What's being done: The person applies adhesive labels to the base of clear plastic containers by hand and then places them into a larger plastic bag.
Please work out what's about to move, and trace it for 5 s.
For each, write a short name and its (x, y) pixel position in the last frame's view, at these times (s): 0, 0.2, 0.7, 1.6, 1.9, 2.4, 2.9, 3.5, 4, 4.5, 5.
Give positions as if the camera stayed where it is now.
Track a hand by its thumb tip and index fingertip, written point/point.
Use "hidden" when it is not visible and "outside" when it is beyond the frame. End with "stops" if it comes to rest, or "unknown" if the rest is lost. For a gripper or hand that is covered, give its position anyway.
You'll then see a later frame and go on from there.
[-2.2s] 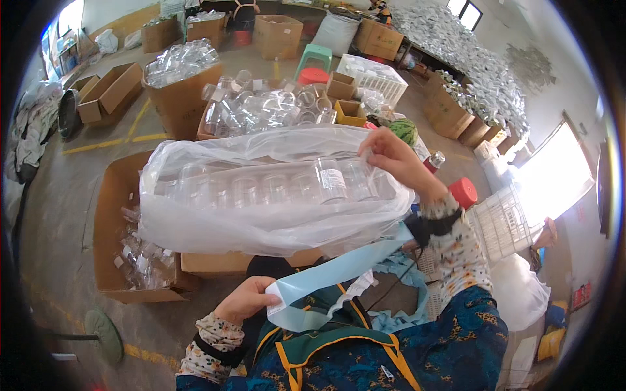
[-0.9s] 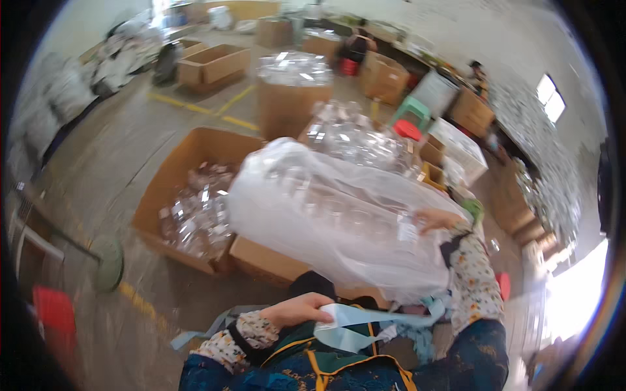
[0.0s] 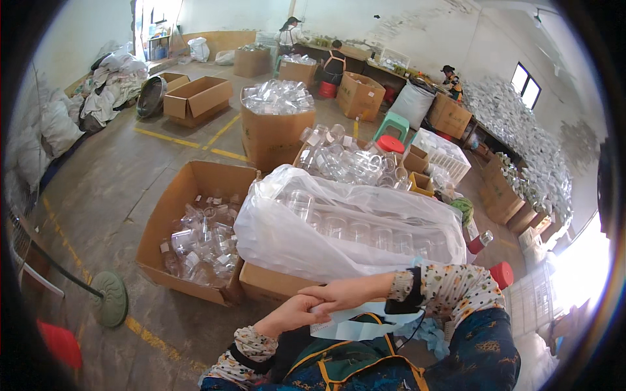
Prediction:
light blue label backing strip: (352, 321) (359, 313) (388, 329) (365, 309) (363, 307) (367, 307) (389, 314) (395, 334) (378, 317) (365, 313) (360, 311)
white printed label: hidden (337, 316) (362, 329) (380, 215) (358, 233) stops
white printed label: hidden hidden hidden hidden hidden (341, 313) (371, 309) (374, 332) (387, 310) (385, 231) (380, 241)
left hand: (329, 312)/(330, 307) (326, 323)/(334, 314) (361, 327)/(369, 325) (348, 314)/(351, 315) (343, 314)/(347, 314) (348, 312)/(350, 313) (364, 314)/(362, 310) (371, 336)/(375, 331) (364, 316)/(364, 317) (347, 308)/(347, 311) (342, 308)/(343, 312)
right hand: (319, 310)/(301, 290) (354, 305)/(335, 292) (378, 324)/(366, 317) (386, 217)/(381, 209) (363, 232)/(355, 225) (364, 235)/(357, 229) (392, 306)/(384, 288) (392, 332)/(386, 323) (395, 306)/(396, 302) (390, 231)/(385, 224) (384, 241)/(373, 222)

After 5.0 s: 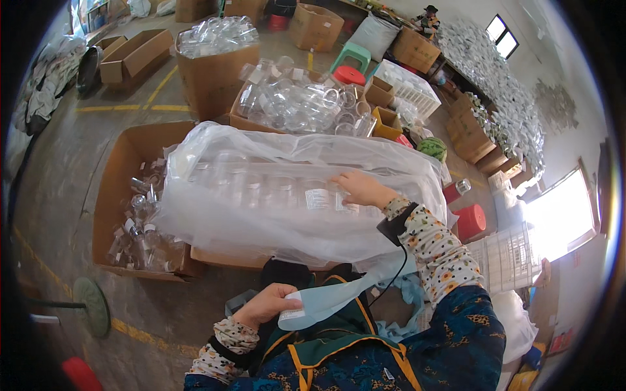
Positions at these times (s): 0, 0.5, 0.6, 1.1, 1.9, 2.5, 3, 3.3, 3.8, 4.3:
light blue label backing strip: (325, 301) (316, 302) (309, 302) (304, 305) (322, 346) (311, 305) (303, 302) (308, 300) (329, 312) (356, 341)
clear plastic jar: (316, 196) (319, 196) (325, 196) (60, 174) hidden hidden hidden hidden hidden hidden
clear plastic jar: (344, 198) (347, 200) (355, 199) (97, 185) hidden hidden hidden hidden hidden hidden
white printed label: (317, 199) (319, 200) (289, 199) (61, 179) hidden hidden hidden hidden hidden hidden
white printed label: hidden hidden hidden hidden (295, 345) (326, 181) (281, 188) stops
white printed label: hidden hidden hidden hidden hidden hidden hidden (285, 306) (314, 313) (342, 340)
left hand: (302, 300)/(304, 302) (294, 305)/(296, 307) (290, 305)/(292, 307) (289, 312)/(283, 309) (293, 345)/(306, 331) (287, 314)/(295, 307) (281, 308)/(290, 303) (286, 306)/(295, 301) (308, 320)/(308, 308) (347, 342)/(351, 334)
right hand: (348, 200)/(332, 176) (333, 189)/(327, 182) (343, 179)/(342, 177) (226, 244)/(200, 220) (315, 338)/(297, 335) (331, 157)/(330, 143) (288, 189)/(276, 178) (296, 191)/(282, 178) (330, 307)/(309, 283) (357, 336)/(351, 331)

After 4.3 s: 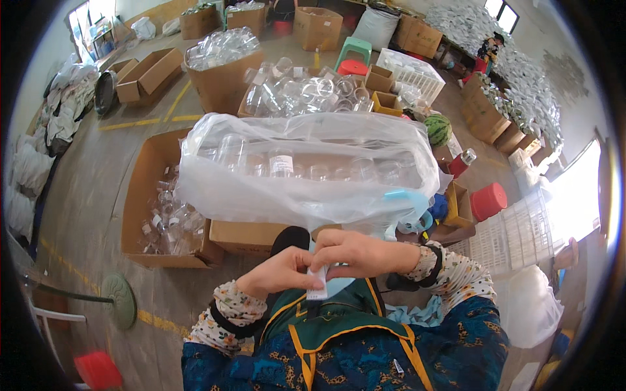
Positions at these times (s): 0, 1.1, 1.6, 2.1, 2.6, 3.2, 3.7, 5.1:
light blue label backing strip: (331, 283) (313, 249) (306, 250) (296, 260) (288, 264) (291, 265) (300, 268) (323, 258)
clear plastic jar: (281, 163) (281, 163) (281, 163) (288, 164) (114, 128) hidden hidden hidden
clear plastic jar: (364, 171) (364, 171) (350, 169) (317, 165) (135, 133) hidden hidden hidden
clear plastic jar: (231, 154) (231, 154) (231, 154) (231, 154) (231, 154) (236, 155) (330, 168) hidden
white printed label: (317, 281) (356, 169) (352, 172) hidden hidden hidden hidden hidden
left hand: (322, 284)/(328, 278) (287, 259)/(292, 258) (283, 261)/(289, 261) (274, 269)/(282, 270) (265, 275)/(272, 275) (268, 275)/(276, 273) (275, 276)/(279, 276) (319, 259)/(316, 237)
right hand: (331, 278)/(322, 268) (363, 168)/(350, 166) (343, 163)/(327, 145) (305, 145)/(307, 143) (211, 114)/(216, 115) (215, 143)/(222, 145) (304, 148)/(304, 151) (327, 252)/(319, 241)

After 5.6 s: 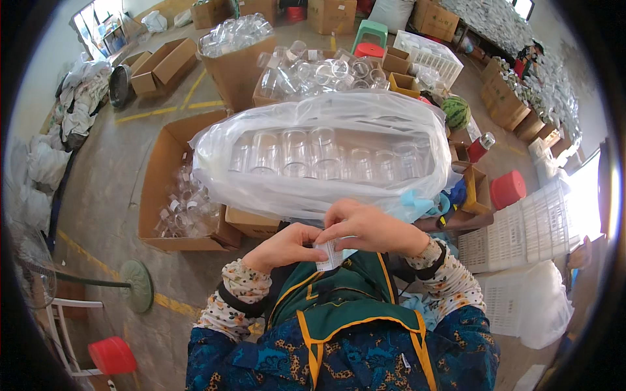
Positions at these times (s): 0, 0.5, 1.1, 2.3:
light blue label backing strip: (337, 256) (330, 236) (323, 241) (371, 258)
white printed label: (329, 255) (320, 201) (314, 141) (401, 156)
left hand: (326, 254)/(332, 246) (312, 239)/(317, 235) (303, 247)/(307, 246) (359, 298)/(364, 283)
right hand: (340, 245)/(326, 236) (343, 192)/(345, 189) (331, 146)/(317, 139) (442, 194)/(432, 188)

